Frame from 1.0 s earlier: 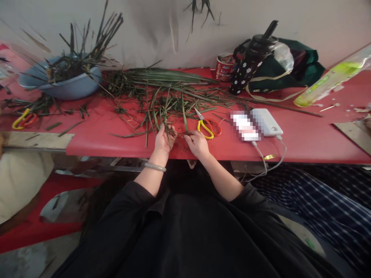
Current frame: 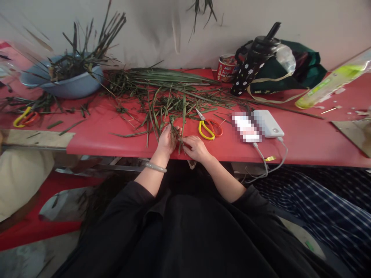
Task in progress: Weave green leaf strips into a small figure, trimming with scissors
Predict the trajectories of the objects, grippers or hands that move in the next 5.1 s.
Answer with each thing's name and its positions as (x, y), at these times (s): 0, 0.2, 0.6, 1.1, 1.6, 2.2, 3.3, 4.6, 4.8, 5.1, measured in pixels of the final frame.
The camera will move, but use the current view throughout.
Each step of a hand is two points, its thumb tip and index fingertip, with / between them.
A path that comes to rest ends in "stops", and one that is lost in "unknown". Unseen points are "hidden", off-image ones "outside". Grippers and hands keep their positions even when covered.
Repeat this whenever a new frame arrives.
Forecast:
small woven green leaf figure: (173, 131) (172, 131) (169, 129) (182, 130) (192, 135) (192, 135) (202, 136) (186, 132) stops
long green leaf strip: (184, 119) (184, 119) (191, 115) (188, 121) stops
left hand: (171, 123)/(176, 127) (168, 124)/(173, 128) (167, 125)/(170, 127) (181, 130)/(180, 130) (190, 137)/(190, 138) (189, 138)/(189, 137) (178, 129)/(176, 130) (185, 132)/(185, 132) stops
right hand: (183, 146)/(179, 141) (182, 148)/(182, 145) (196, 136)/(194, 131) (191, 137)/(188, 135) (192, 135)/(191, 136) (192, 136)/(192, 137) (206, 130)/(207, 134) (190, 139)/(189, 140) (189, 139)/(189, 140) (191, 136)/(189, 139)

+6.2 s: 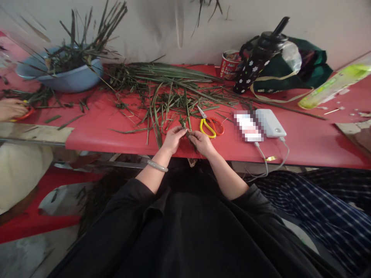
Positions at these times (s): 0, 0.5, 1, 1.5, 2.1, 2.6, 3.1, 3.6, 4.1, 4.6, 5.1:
right hand: (189, 137)/(188, 139) (189, 138)/(188, 140) (192, 138)/(187, 139) (190, 138)/(189, 139) (196, 132)/(197, 132) (192, 136)/(192, 132) (194, 134)/(193, 132) (195, 133)/(194, 131) (196, 132)/(195, 131) (192, 137)/(191, 135) (188, 143)/(184, 142)

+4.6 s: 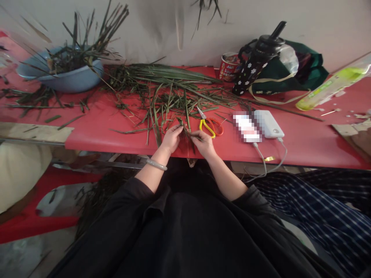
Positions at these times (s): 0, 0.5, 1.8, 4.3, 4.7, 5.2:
left hand: (184, 128)/(186, 125) (183, 128)/(185, 127) (188, 131)/(189, 129) stops
right hand: (192, 137)/(190, 135) (187, 144)/(184, 143) (189, 137)/(189, 140) unknown

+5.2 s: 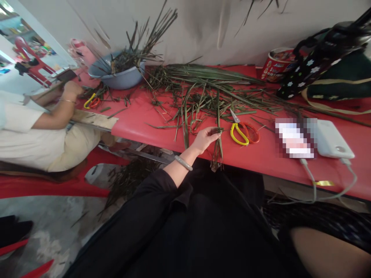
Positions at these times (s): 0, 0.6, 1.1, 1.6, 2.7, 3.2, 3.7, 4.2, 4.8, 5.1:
left hand: (221, 135)/(220, 130) (219, 133)/(215, 130) (222, 136)/(220, 133) (224, 136)/(223, 137) stops

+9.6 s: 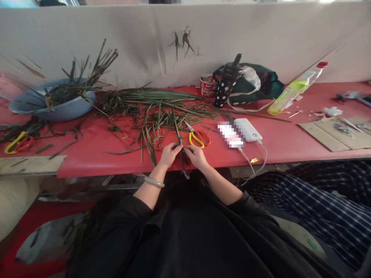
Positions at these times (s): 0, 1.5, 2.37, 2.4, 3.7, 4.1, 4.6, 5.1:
right hand: (185, 149)/(184, 152) (185, 149)/(183, 151) (185, 149)/(184, 152) (185, 149)/(184, 152) (185, 149)/(184, 148) (189, 146)/(189, 146) stops

